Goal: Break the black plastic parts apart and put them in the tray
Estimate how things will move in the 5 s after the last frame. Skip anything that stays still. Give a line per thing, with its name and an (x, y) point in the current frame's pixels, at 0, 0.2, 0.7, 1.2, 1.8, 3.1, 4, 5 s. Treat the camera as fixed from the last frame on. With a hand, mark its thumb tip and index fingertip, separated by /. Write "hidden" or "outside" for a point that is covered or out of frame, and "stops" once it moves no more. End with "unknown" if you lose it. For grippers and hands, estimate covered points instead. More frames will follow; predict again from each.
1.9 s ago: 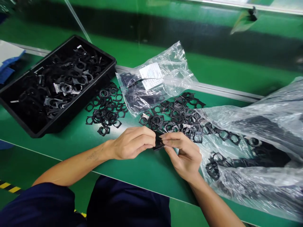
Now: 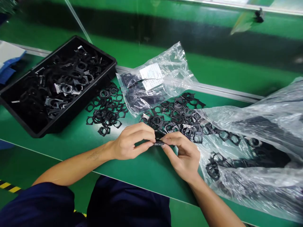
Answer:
left hand: (154, 142)/(155, 142) (155, 135)/(156, 132) (158, 135)/(157, 134) (158, 145)/(157, 141) (159, 137)/(156, 135) (158, 138)/(156, 134) (158, 139)/(155, 137) (158, 141)/(154, 142)
right hand: (162, 143)/(163, 144) (162, 140)/(164, 142) (163, 138)/(167, 142) (162, 137)/(167, 141) (163, 135)/(167, 140) (161, 138)/(160, 142) (160, 139)/(160, 150) (161, 138)/(161, 148)

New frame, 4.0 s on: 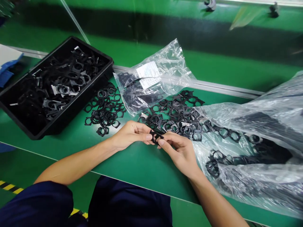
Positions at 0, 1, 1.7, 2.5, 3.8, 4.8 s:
left hand: (155, 137)/(153, 136) (155, 140)/(152, 141) (156, 138)/(154, 137) (157, 136)/(153, 134) (154, 136)/(158, 135) (106, 98)/(108, 99)
right hand: (157, 138)/(158, 148) (158, 136)/(159, 147) (156, 137)/(158, 147) (159, 137)/(160, 136) (161, 136)/(158, 138) (164, 131)/(158, 130)

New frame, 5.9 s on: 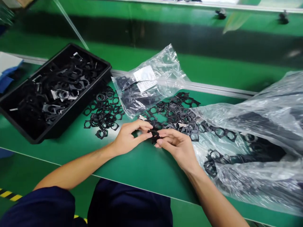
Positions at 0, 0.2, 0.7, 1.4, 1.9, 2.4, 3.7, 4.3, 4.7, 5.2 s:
small black plastic ring: (153, 132) (154, 134) (153, 135) (154, 135) (154, 134) (156, 136) (155, 137) (155, 136) (156, 136) (155, 138)
left hand: (152, 134)/(153, 128) (152, 134)/(152, 132) (152, 133)/(150, 132) (153, 135)/(151, 134) (151, 132)/(149, 132) (152, 134)/(152, 134) (153, 137)/(151, 136) (153, 136)/(150, 131) (155, 136)/(153, 132) (154, 146)/(154, 141)
right hand: (155, 140)/(158, 134) (157, 138)/(160, 133) (154, 140)/(158, 136) (155, 138)/(158, 136) (157, 137)/(158, 136) (157, 136)/(162, 138) (158, 138)/(159, 139) (157, 138)/(157, 136) (156, 136)/(160, 142) (157, 134)/(160, 142)

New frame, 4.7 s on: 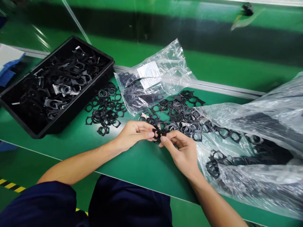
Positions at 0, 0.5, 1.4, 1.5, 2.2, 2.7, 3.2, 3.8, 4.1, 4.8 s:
left hand: (158, 134)/(155, 131) (157, 145)/(156, 140) (159, 136)/(156, 134) (159, 137)/(156, 133) (158, 135)/(153, 130) (157, 133)/(155, 131) (157, 135)/(155, 132) (157, 135)/(155, 133) (157, 136)/(156, 133) (156, 139)/(155, 137)
right hand: (159, 135)/(163, 141) (161, 133)/(163, 141) (162, 133)/(164, 139) (161, 133)/(164, 138) (158, 136)/(157, 138) (159, 137)/(158, 138) (160, 136)/(158, 145) (159, 137)/(158, 144) (160, 136)/(157, 146) (160, 135)/(155, 142)

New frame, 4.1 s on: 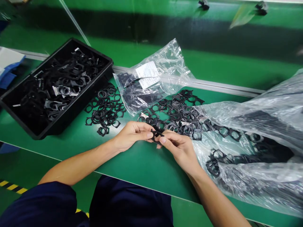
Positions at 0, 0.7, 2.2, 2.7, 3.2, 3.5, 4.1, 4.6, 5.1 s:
left hand: (156, 135)/(156, 133) (155, 138)/(155, 136) (157, 134)/(155, 132) (158, 133)/(154, 132) (158, 132)/(154, 132) (157, 131)/(154, 132) (156, 130)/(156, 130) (155, 132)/(153, 129) (150, 132)/(152, 133)
right hand: (159, 136)/(156, 145) (159, 135)/(155, 142) (158, 134)/(156, 144) (159, 134)/(159, 136) (158, 135)/(161, 137) (159, 134)/(161, 137) (161, 132)/(160, 132) (161, 135)/(160, 132) (160, 139)/(159, 138)

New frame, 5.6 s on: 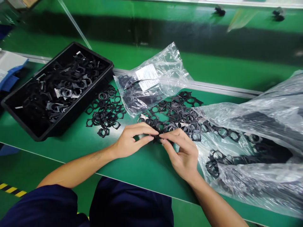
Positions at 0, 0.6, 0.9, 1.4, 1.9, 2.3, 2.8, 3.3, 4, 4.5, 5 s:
black plastic frame plate: (157, 137) (131, 109) hidden hidden hidden hidden hidden hidden hidden hidden hidden
small black plastic ring: (157, 137) (131, 109) hidden hidden hidden hidden hidden hidden hidden hidden hidden
small black plastic ring: hidden hidden hidden (111, 106) (122, 105) (161, 128) (155, 131) (156, 132) (156, 134) (156, 133) (159, 134)
left hand: (153, 136)/(158, 134) (130, 109)/(135, 108) (58, 63)/(67, 59) (112, 104)/(116, 103) (121, 102)/(121, 103) (158, 128)/(158, 122) (153, 127)/(152, 127) (153, 128)/(153, 128) (153, 131)/(154, 131) (153, 129)/(152, 129) (152, 132)/(158, 131)
right hand: (162, 138)/(157, 136) (167, 128)/(163, 122) (167, 128)/(165, 127) (167, 132)/(169, 134) (164, 136)/(163, 127) (167, 130)/(164, 136) (157, 138)/(160, 136) (157, 137)/(159, 136) (159, 136)/(158, 136) (160, 137)/(155, 134) (163, 131)/(162, 135)

